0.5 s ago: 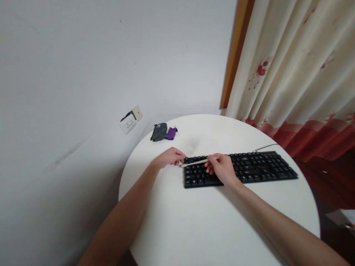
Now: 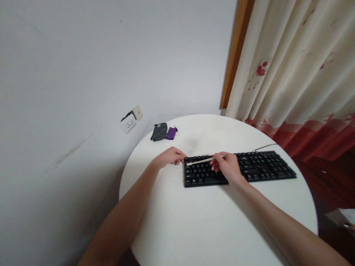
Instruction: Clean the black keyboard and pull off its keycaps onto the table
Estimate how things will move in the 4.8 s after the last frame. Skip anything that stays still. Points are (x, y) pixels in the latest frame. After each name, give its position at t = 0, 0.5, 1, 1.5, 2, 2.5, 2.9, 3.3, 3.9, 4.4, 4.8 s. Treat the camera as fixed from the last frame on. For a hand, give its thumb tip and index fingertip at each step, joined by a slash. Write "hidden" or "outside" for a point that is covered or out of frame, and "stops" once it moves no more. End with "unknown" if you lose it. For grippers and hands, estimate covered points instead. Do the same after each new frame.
white toothbrush: (205, 160) (211, 159) (212, 158) (216, 158) (219, 156) (214, 158) (224, 157) (223, 156) (220, 157) (235, 157) (239, 157)
right hand: (213, 154)/(214, 158) (219, 154)/(219, 157) (220, 152)/(220, 156) (225, 152)/(225, 156) (227, 150)/(227, 153) (223, 152)/(222, 156) (233, 151)/(233, 157) (231, 150)/(232, 155) (229, 150)/(229, 154) (245, 151)/(244, 156) (249, 151)/(250, 156)

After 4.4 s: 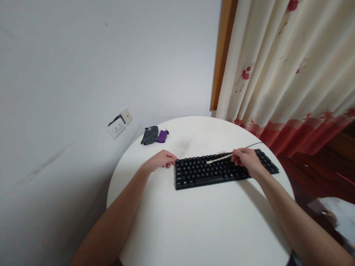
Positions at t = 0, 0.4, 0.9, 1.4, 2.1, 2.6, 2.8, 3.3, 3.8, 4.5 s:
white toothbrush: (224, 157) (228, 156) (231, 156) (228, 155) (251, 153) (268, 151) (275, 149) (276, 151) (268, 152) (279, 152)
right hand: (233, 151)/(233, 155) (237, 150)/(238, 156) (240, 150)/(241, 155) (236, 148)/(237, 153) (259, 146)/(263, 152) (279, 143)/(281, 148) (287, 143)/(288, 146) (287, 144)/(290, 148) (274, 146)/(279, 152) (289, 149)/(289, 151)

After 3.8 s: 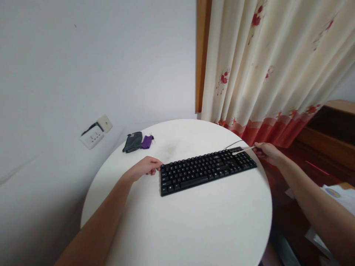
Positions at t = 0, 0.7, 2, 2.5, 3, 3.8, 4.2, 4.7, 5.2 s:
white toothbrush: (247, 149) (257, 148) (203, 151) (171, 173) (174, 173) (184, 169) (183, 170) (184, 171) (190, 170)
right hand: (252, 143)/(256, 148) (265, 145)/(265, 147) (210, 143)/(210, 145) (178, 162)/(179, 166) (181, 163)/(182, 168) (189, 161)/(189, 165) (193, 164)/(192, 169) (190, 166)/(195, 170) (196, 165)/(203, 168)

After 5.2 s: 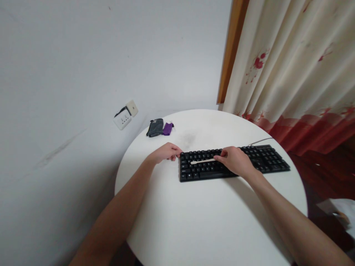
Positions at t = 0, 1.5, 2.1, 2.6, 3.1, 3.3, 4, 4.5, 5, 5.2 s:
white toothbrush: (209, 160) (212, 160) (220, 158) (211, 160) (210, 160) (215, 159) (221, 158) (212, 160) (225, 159) (232, 158)
right hand: (215, 157)/(223, 161) (218, 157)/(225, 161) (226, 155)/(234, 158) (218, 156)/(225, 160) (217, 156)/(224, 160) (221, 155)/(229, 159) (227, 155)/(234, 158) (218, 157)/(226, 161) (231, 155)/(239, 158) (237, 155)/(245, 158)

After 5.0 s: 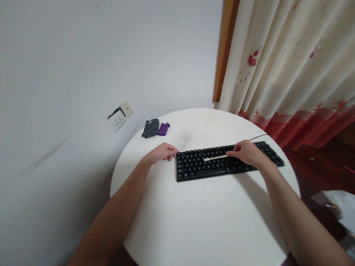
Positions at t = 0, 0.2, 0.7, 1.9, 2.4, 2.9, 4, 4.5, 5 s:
white toothbrush: (221, 157) (228, 156) (218, 157) (240, 153) (260, 151) (278, 148) (285, 147) (258, 151) (227, 154)
right hand: (227, 153)/(235, 156) (233, 152)/(241, 155) (224, 154)/(231, 156) (246, 150)/(254, 152) (265, 148)/(274, 150) (286, 144)/(298, 147) (292, 144)/(302, 147) (263, 147)/(271, 150) (232, 149)/(241, 152)

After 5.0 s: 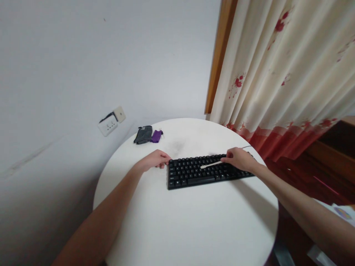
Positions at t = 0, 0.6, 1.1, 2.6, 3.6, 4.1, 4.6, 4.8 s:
white toothbrush: (217, 163) (179, 169) (182, 174) (193, 172) (187, 174) (184, 174) (186, 174) (188, 174)
right hand: (221, 159)/(229, 161) (185, 164)/(191, 166) (188, 170)/(195, 172) (199, 169)/(206, 171) (194, 170)/(201, 173) stops

